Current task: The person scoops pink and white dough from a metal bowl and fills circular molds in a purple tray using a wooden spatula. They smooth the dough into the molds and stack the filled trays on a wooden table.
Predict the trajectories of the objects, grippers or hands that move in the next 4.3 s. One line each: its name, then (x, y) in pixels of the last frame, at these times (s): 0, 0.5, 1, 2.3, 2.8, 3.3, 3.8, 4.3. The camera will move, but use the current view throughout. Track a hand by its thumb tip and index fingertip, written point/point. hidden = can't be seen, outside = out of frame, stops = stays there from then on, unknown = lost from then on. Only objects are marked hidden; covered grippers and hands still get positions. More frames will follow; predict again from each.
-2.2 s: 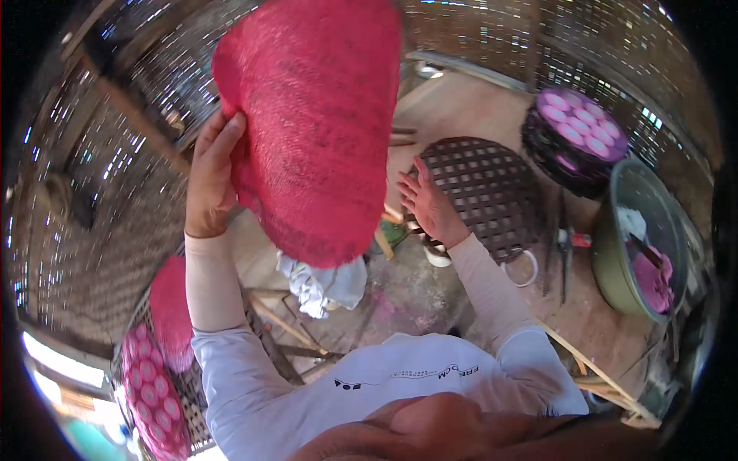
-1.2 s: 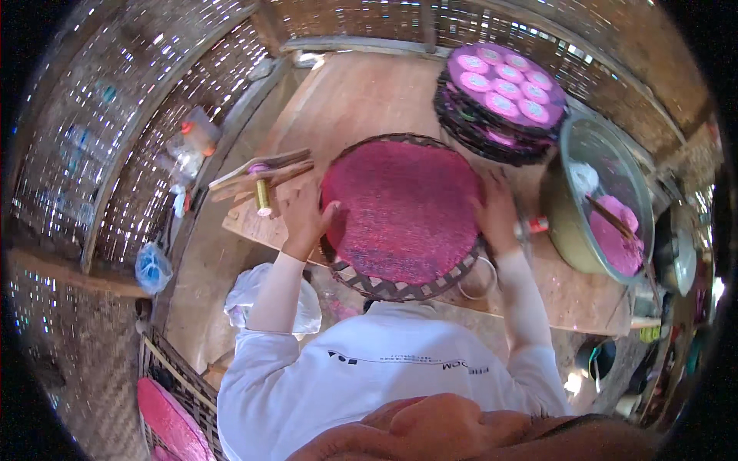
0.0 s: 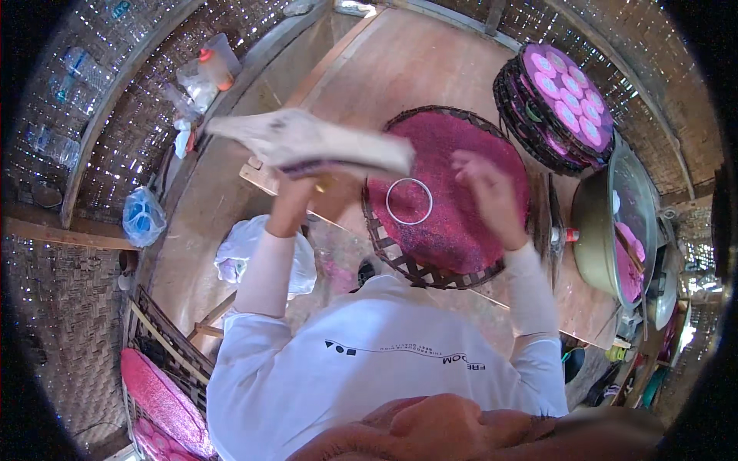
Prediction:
white ring mold: (408, 201) (408, 201) (408, 201) (408, 201) (408, 201) (407, 200) (438, 233) hidden
wooden dough press with brass nozzle: (309, 150) (429, 153) (415, 176) (401, 178) (428, 148) (344, 144) (331, 148) (502, 244)
left hand: (327, 166)/(322, 152) (343, 101)/(376, 64) (333, 105)/(340, 124) (322, 119)/(323, 140) (420, 159)/(425, 134) (361, 160)/(353, 142) (351, 163)/(343, 146) (505, 247)/(529, 224)
right hand: (466, 172)/(454, 159) (480, 212)/(461, 216) (454, 188)/(452, 218) (434, 201)/(470, 223) (466, 176)/(462, 200) (406, 227)/(415, 172) (438, 250)/(466, 200) (624, 156)/(591, 140)

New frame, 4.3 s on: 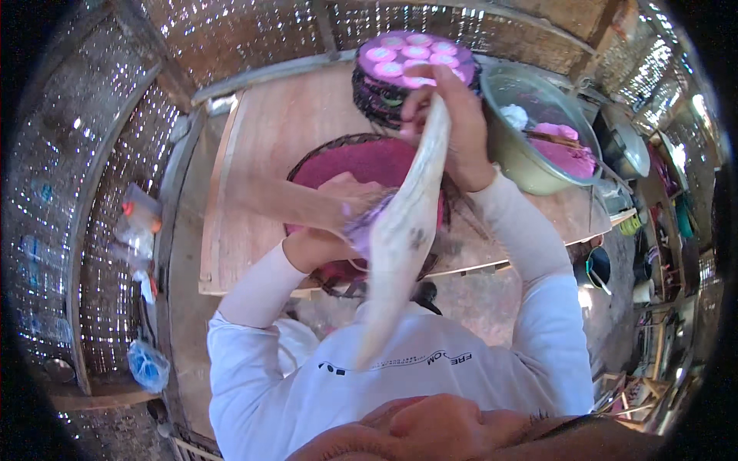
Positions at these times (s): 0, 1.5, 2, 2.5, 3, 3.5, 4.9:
wooden dough press with brass nozzle: (386, 225) (492, 90) (487, 83) (479, 91) (478, 111) (392, 85) (477, 137)
long wooden spatula with pink dough: (605, 171) hidden (601, 168) (605, 144) (548, 132) (521, 122) (611, 167)
short brown wooden spatula: (551, 138) (530, 110) (532, 102) stops
left hand: (393, 226)/(400, 194) (491, 71)/(472, 56) (480, 60)/(463, 43) (484, 78)/(470, 58) (479, 100)/(487, 90) (413, 97)/(397, 73) (456, 123)/(449, 97)
right hand: (436, 77)/(406, 90) (527, 106)/(529, 106) (595, 158)/(598, 157) (613, 161)/(608, 161) (563, 135)/(556, 149) (546, 148)/(548, 134) (544, 134)/(497, 159)

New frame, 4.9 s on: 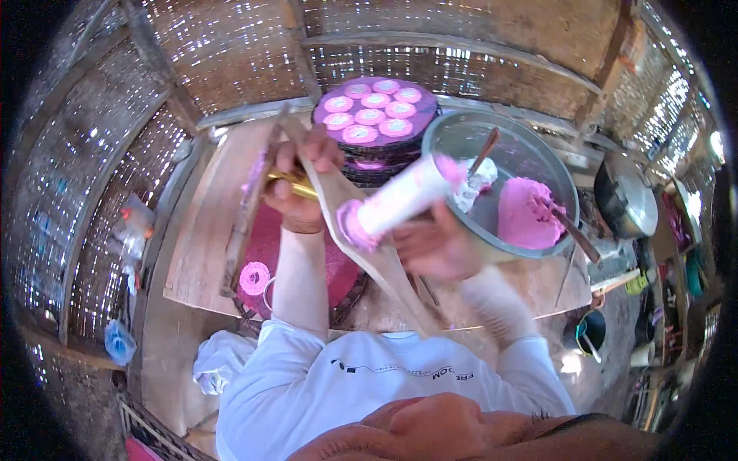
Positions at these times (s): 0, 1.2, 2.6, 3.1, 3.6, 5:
wooden dough press with brass nozzle: (323, 207) (279, 243) (243, 270) (255, 277) (268, 274) (222, 265)
left hand: (281, 198)/(286, 170) (285, 252)/(266, 233) (153, 278)/(169, 230) (184, 272)/(194, 273) (202, 273)/(210, 273) (238, 273)/(225, 263)
right hand: (442, 198)/(375, 227) (330, 253)/(349, 164) (288, 239)/(294, 269) (292, 258)/(313, 280) (297, 254)/(323, 274) (280, 276)/(275, 268)

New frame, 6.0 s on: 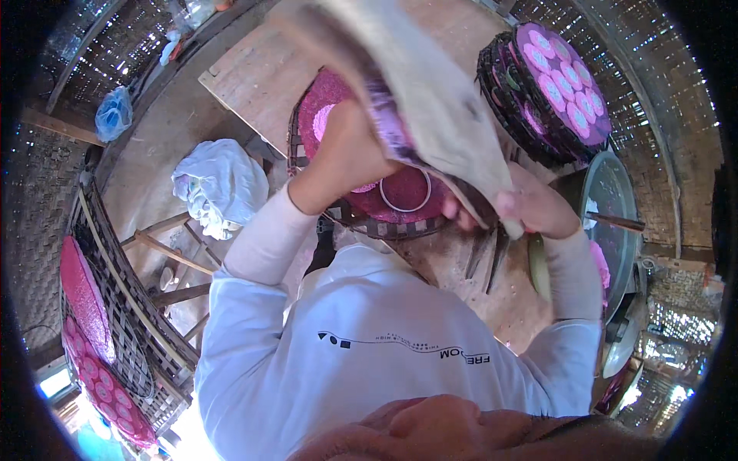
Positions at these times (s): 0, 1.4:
wooden dough press with brass nozzle: (417, 109) (422, 153)
left hand: (418, 145)/(409, 104) (341, 74)/(338, 101)
right hand: (493, 194)/(452, 179) (462, 186)/(485, 197)

